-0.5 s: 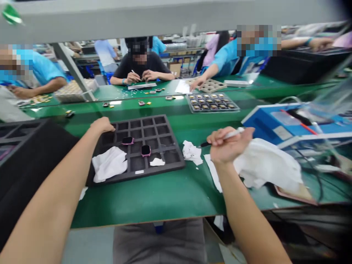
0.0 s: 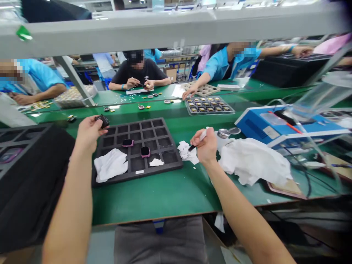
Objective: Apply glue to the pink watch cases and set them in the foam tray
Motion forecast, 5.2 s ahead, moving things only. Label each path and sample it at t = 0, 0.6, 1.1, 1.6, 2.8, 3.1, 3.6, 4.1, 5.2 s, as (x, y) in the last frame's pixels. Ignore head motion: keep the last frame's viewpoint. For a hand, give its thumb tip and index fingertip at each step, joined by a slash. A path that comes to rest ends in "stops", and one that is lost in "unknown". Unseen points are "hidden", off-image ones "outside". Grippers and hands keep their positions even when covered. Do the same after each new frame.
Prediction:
smartwatch case with black screen: (103, 121) (144, 186) (147, 188) (157, 187) (165, 185) stops
black glue syringe with white plunger: (199, 139) (163, 186) (162, 192) (174, 133) (186, 155) (182, 156) (185, 156) (182, 156) (180, 158)
left hand: (102, 122)/(105, 118) (133, 172)/(151, 179) (137, 177)/(156, 181) (166, 191)/(157, 176) (171, 194)/(162, 180) stops
right hand: (210, 127)/(196, 137) (157, 184)/(145, 178) (156, 182)/(153, 186) (166, 136)/(171, 134) (198, 133)/(194, 158) (187, 138)/(195, 159) (199, 141)/(198, 158) (193, 142)/(196, 158) (193, 144)/(193, 160)

